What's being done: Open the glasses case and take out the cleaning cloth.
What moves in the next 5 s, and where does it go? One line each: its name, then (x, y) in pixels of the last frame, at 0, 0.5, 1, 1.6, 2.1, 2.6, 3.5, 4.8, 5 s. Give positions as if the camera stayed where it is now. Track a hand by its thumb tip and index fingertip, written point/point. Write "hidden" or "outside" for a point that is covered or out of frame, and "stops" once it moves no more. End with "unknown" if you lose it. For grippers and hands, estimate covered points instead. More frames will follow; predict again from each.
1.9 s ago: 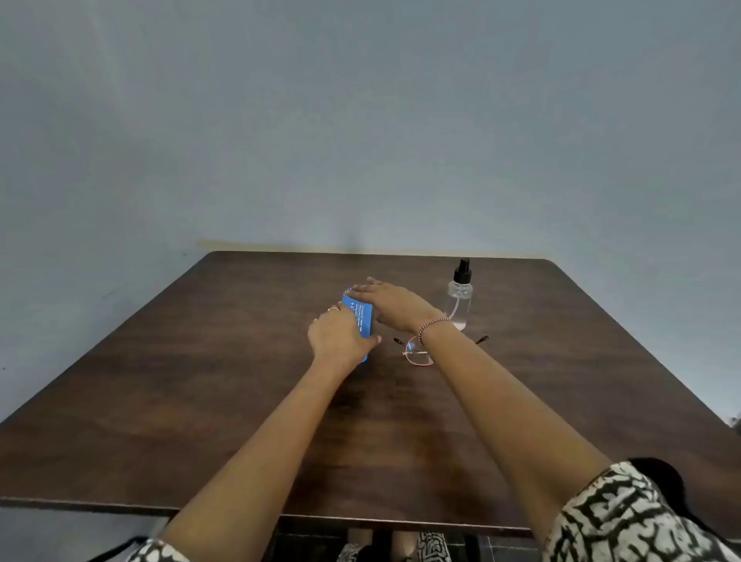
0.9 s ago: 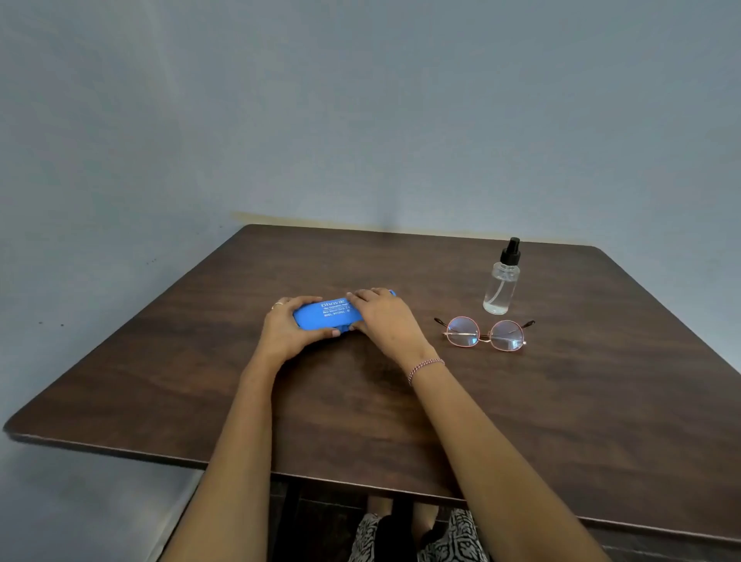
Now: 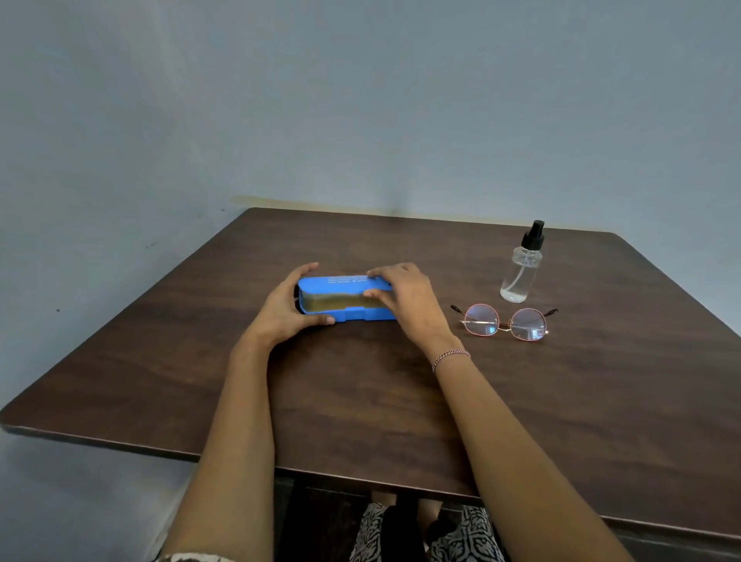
yellow cleaning cloth: (342, 304) (342, 304) (342, 304) (342, 304) (357, 302) (357, 301) (368, 290) (417, 292) (416, 288)
left hand: (335, 323)/(320, 264) (317, 322)/(290, 254) (323, 320)/(301, 264) (321, 279)/(310, 293) (305, 297)/(312, 292) (308, 292)/(318, 290) (327, 295)/(329, 285) (396, 270)/(406, 271) (392, 268)/(401, 267)
right hand: (368, 289)/(370, 271) (394, 270)/(403, 267) (395, 256)/(405, 268) (399, 276)/(409, 276) (399, 291)/(407, 280) (398, 289)/(402, 284) (406, 271)/(408, 272) (444, 244)/(423, 255) (437, 248)/(430, 252)

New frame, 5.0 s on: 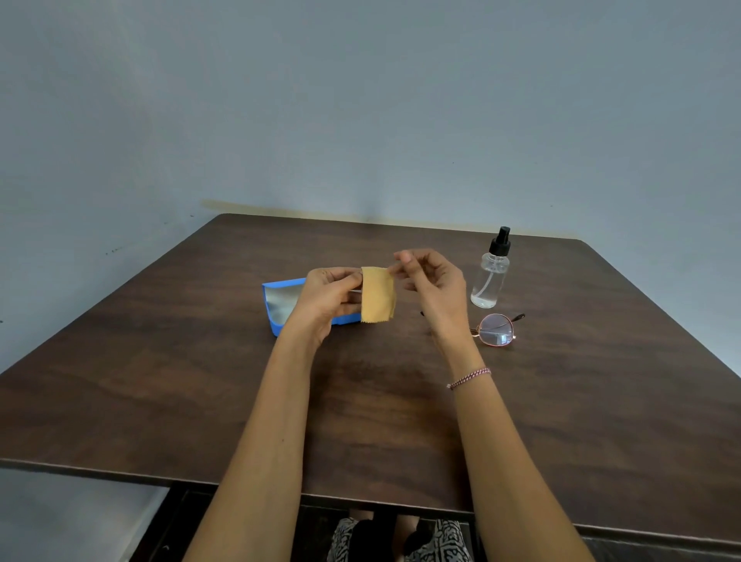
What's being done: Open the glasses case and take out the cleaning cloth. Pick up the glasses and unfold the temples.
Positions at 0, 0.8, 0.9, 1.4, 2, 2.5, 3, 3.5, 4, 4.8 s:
yellow cleaning cloth: (377, 294) (383, 332) (380, 341) (378, 353) stops
round metal-frame glasses: (474, 329) (474, 329) (474, 329) (474, 329) (474, 329) (473, 329) (471, 329) (476, 321) (480, 315) (478, 301)
left hand: (359, 274)/(369, 273) (375, 329)/(371, 318) (373, 338)/(373, 326) (372, 361)/(370, 337) (436, 302)/(439, 293) (471, 323)/(470, 309) (468, 331)/(471, 308) (465, 330)/(476, 305) (475, 306)/(466, 287) (451, 283)/(453, 288)
right hand: (403, 254)/(396, 258) (383, 317)/(383, 310) (381, 335)/(377, 319) (382, 360)/(375, 332) (450, 295)/(448, 280) (476, 331)/(472, 311) (476, 345)/(472, 317) (490, 333)/(481, 318) (494, 309)/(490, 298) (496, 303)/(496, 303)

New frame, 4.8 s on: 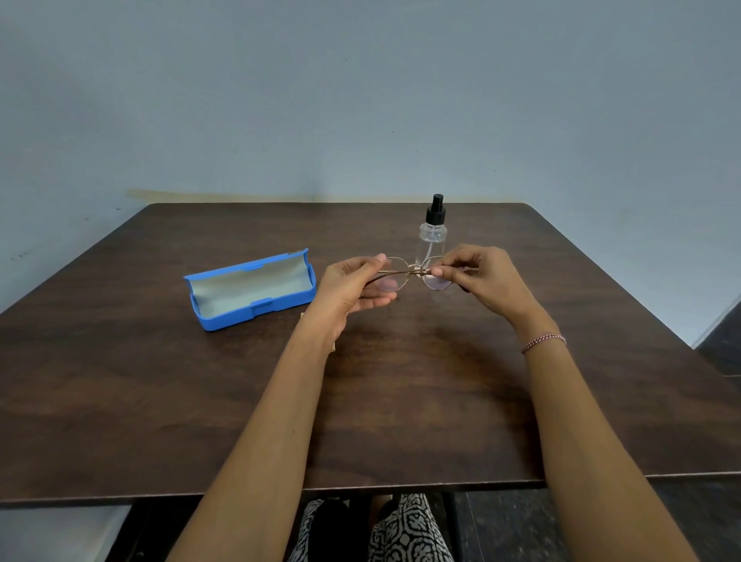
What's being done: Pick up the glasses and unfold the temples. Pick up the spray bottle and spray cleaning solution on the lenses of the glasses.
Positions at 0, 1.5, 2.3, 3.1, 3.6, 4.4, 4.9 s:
round metal-frame glasses: (415, 272) (437, 266) (413, 244) (417, 244) (430, 233) (415, 231) (408, 227)
clear spray bottle with black nozzle: (432, 238) (432, 238) (432, 238) (522, 250) (448, 263) (433, 267) (429, 269)
left hand: (384, 257)/(390, 262) (386, 251)/(399, 251) (372, 250)/(381, 251) (375, 247)/(384, 246) (389, 229)/(391, 220) (371, 228)/(377, 215) (367, 225)/(370, 212)
right hand: (431, 272)/(432, 273) (490, 226)/(479, 229) (464, 248)/(479, 206) (517, 232)/(500, 189) (430, 263)/(424, 200) (416, 270)/(405, 213) (408, 273)/(400, 218)

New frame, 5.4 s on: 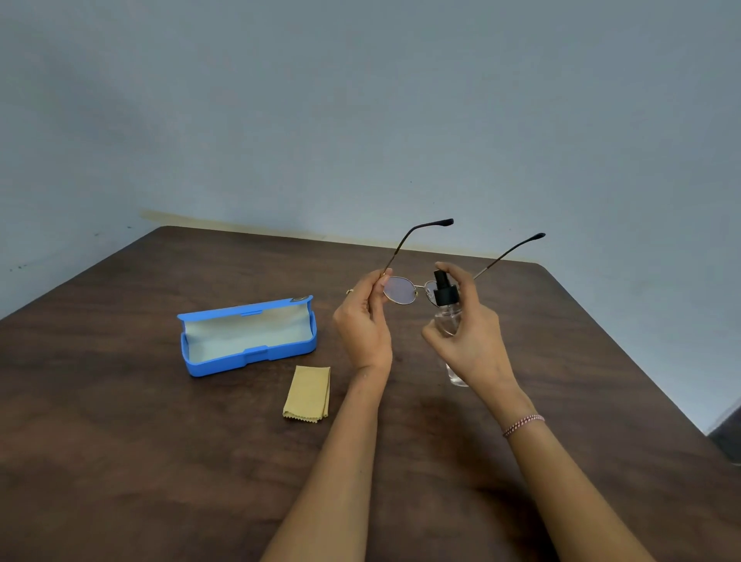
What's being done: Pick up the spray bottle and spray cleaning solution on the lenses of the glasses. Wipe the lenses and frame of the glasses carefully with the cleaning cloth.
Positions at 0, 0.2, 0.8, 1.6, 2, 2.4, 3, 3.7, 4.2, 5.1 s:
round metal-frame glasses: (420, 289) (419, 288) (405, 283) (401, 281) (414, 287) (432, 305) (425, 293) (419, 290) (416, 289) (325, 295)
clear spray bottle with black nozzle: (453, 329) (450, 334) (478, 325) (476, 327) (465, 329) (454, 326) (519, 309) (495, 325) (498, 330) (501, 331)
left hand: (376, 280)/(382, 269) (375, 281)/(380, 268) (357, 278)/(365, 267) (353, 277)/(358, 268) (368, 278)/(372, 270) (392, 288)/(397, 280) (379, 289)/(384, 285) (377, 292)/(381, 291) (374, 293)/(375, 291) (270, 295)/(278, 291)
right hand: (432, 326)/(436, 267) (428, 332)/(428, 278) (460, 318)/(467, 266) (454, 322)/(461, 268) (444, 325)/(448, 269) (431, 324)/(435, 263) (496, 289)/(539, 269) (466, 314)/(507, 269) (467, 311)/(518, 269) (308, 387)/(304, 365)

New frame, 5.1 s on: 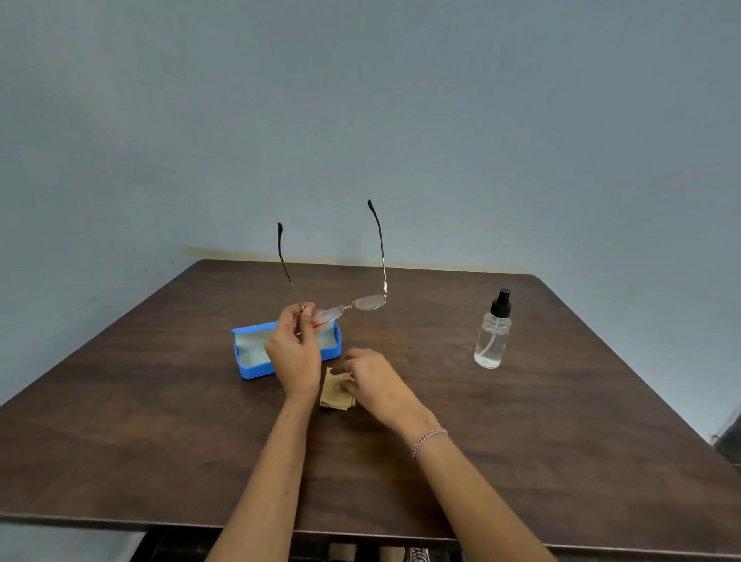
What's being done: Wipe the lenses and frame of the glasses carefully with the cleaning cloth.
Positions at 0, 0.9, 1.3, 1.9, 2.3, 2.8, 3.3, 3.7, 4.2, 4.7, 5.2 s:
yellow cleaning cloth: (338, 389) (396, 330) (409, 322) (430, 312) (452, 305) (385, 293) (398, 293) (396, 295) (382, 298) (379, 295) (386, 290)
round metal-frame glasses: (348, 307) (365, 319) (385, 314) (409, 306) (391, 287) (401, 286) (408, 294) (411, 299) (401, 288) stops
left hand: (306, 309)/(311, 306) (324, 313)/(330, 308) (352, 307)/(354, 300) (384, 307)/(399, 294) (371, 299)/(383, 283) (391, 307)/(399, 294) (387, 303)/(397, 290) (390, 303)/(403, 296) (378, 299)/(391, 286) (376, 299)/(390, 284) (387, 307)/(397, 290)
right hand: (338, 382)/(333, 366) (399, 328)/(400, 316) (410, 315)/(409, 311) (431, 309)/(431, 300) (465, 295)/(461, 277) (389, 287)/(385, 273) (402, 287)/(405, 263) (400, 301)/(396, 287) (385, 300)/(378, 287) (387, 302)/(379, 292) (395, 299)/(382, 285)

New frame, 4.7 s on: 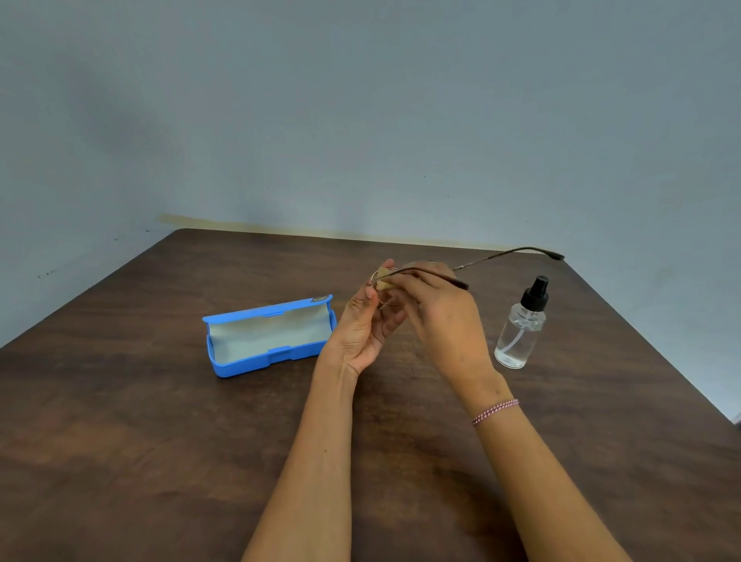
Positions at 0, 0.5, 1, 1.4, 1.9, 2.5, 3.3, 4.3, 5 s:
yellow cleaning cloth: (386, 280) (395, 274) (394, 275) (402, 273) (398, 277) (392, 291) (392, 287) (394, 290) (386, 285)
round metal-frame glasses: (410, 279) (413, 275) (407, 268) (411, 268) (408, 271) (401, 272) (398, 267) (402, 271) (405, 285)
left hand: (382, 287)/(400, 266) (397, 298)/(409, 275) (397, 297)/(403, 264) (405, 301)/(407, 267) (400, 306)/(401, 274) (388, 292)/(394, 264) (385, 287)/(391, 260) (391, 294)/(398, 268) (384, 289)/(396, 275)
right hand: (395, 290)/(386, 277) (407, 287)/(390, 267) (409, 286)/(398, 264) (410, 284)/(407, 265) (404, 287)/(397, 262) (392, 297)/(382, 284) (401, 293)/(389, 280) (389, 299)/(384, 278) (394, 296)/(385, 276)

